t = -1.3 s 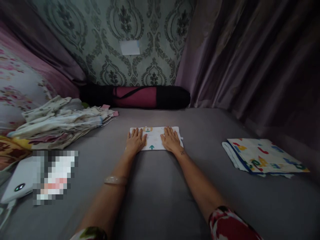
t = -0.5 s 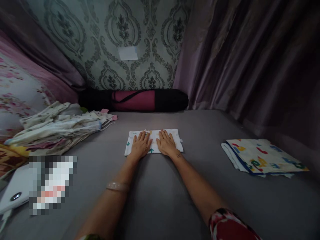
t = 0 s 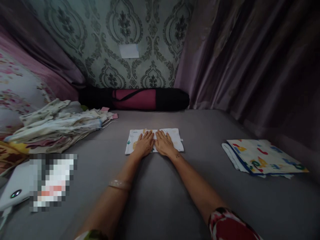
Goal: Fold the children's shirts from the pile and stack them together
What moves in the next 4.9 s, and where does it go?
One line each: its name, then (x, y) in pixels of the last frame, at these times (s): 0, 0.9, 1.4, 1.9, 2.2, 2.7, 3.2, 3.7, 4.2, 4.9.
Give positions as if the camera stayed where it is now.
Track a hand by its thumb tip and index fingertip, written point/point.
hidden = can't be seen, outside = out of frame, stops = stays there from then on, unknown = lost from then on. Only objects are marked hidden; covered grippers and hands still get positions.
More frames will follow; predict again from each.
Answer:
left hand: (153, 140)/(154, 133) (124, 129)/(126, 126) (120, 131)/(124, 127) (120, 131)/(123, 127) (120, 131)/(123, 128) (121, 131)/(124, 128) (123, 130)/(126, 129) (125, 130)/(127, 129) (126, 131)/(128, 129) (145, 137)/(144, 131)
right hand: (156, 140)/(156, 133) (142, 138)/(144, 131) (138, 138)/(141, 131) (128, 139)/(130, 132) (127, 140)/(129, 133) (128, 140)/(131, 133) (136, 138)/(140, 131) (149, 137)/(152, 130) (158, 137)/(161, 130) (168, 136)/(170, 130)

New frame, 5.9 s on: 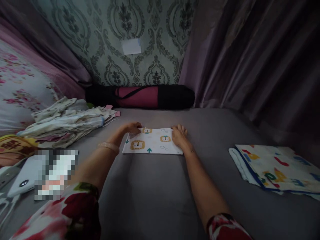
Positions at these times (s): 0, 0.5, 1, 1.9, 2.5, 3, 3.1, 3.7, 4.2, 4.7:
left hand: (139, 132)/(142, 131) (137, 129)/(138, 128) (124, 132)/(126, 131) (127, 148)/(135, 146) (143, 145)/(146, 141) (145, 147)/(148, 141) (142, 144)/(144, 139) (131, 139)/(133, 135) (129, 138)/(131, 135) (128, 138)/(130, 135)
right hand: (174, 132)/(171, 129) (175, 128)/(172, 127) (181, 133)/(179, 128) (181, 144)/(173, 143) (162, 133)/(162, 130) (156, 140)/(157, 133) (157, 139)/(158, 132) (163, 136)/(166, 130) (154, 139)/(157, 132) (144, 139)/(148, 132)

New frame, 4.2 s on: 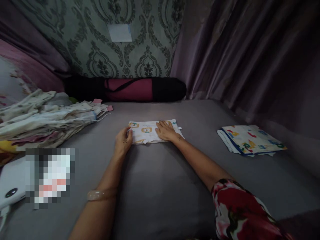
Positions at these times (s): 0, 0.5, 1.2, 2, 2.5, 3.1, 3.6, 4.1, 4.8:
left hand: (131, 131)/(131, 128) (129, 130)/(130, 127) (123, 131)/(125, 127) (118, 130)/(121, 127) (118, 131)/(121, 127) (125, 130)/(127, 126) (136, 132)/(136, 127) unknown
right hand: (155, 129)/(156, 123) (146, 130)/(148, 124) (135, 129)/(137, 122) (124, 133)/(127, 125) (124, 132)/(127, 124) (136, 130)/(139, 123) (151, 129)/(153, 123) (162, 126)/(163, 121) (181, 124)/(180, 127)

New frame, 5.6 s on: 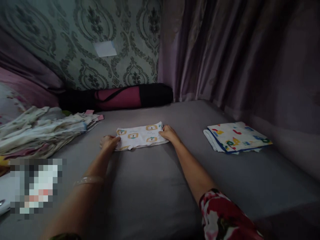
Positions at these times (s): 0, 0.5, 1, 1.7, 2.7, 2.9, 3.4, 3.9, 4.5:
folded white lion-print garment: (142, 136) (146, 136) (213, 134) (270, 129) (260, 133) (196, 135) stops
right hand: (161, 133)/(162, 131) (165, 132)/(166, 130) (224, 127)/(223, 125) (268, 125)/(266, 121) (237, 128)/(236, 126) (218, 129)/(218, 127) unknown

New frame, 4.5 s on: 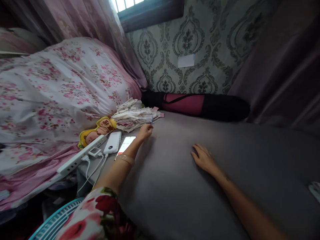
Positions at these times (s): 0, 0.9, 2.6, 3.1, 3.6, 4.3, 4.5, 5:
white baby shirt with blue trim: (136, 113) (139, 102) (194, 143) (187, 167) (186, 167) (187, 168) (191, 164) (209, 140)
left hand: (151, 129)/(153, 128) (132, 83)/(140, 84) unknown
right hand: (193, 152)/(192, 147) (194, 152)/(192, 148) (289, 162)/(277, 157) (243, 162)/(241, 162) (243, 155)/(237, 153) (214, 150)/(212, 150) (220, 143)/(217, 144) (254, 130)/(248, 130)

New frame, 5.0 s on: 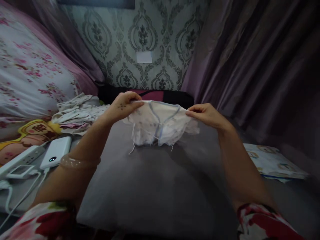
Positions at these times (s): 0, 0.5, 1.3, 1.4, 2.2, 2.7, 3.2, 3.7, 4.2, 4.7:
white baby shirt with blue trim: (159, 125) (162, 128) (166, 148) (166, 161) (158, 146) (158, 139) (158, 139) (158, 139) stops
left hand: (143, 103)/(141, 102) (147, 102)/(144, 102) (124, 104)/(131, 94) (132, 112)/(137, 110) (146, 124)/(146, 125) (151, 123)/(151, 123) (153, 130)/(153, 124) (164, 148)/(163, 147) (162, 148)/(165, 145) (162, 143)/(162, 141)
right hand: (188, 113)/(187, 114) (190, 109)/(189, 111) (207, 105)/(204, 113) (195, 116)/(194, 121) (174, 130)/(176, 131) (171, 124)/(170, 125) (180, 122)/(179, 121) (192, 132)/(193, 136) (203, 134)/(202, 131) (178, 132)/(177, 128)

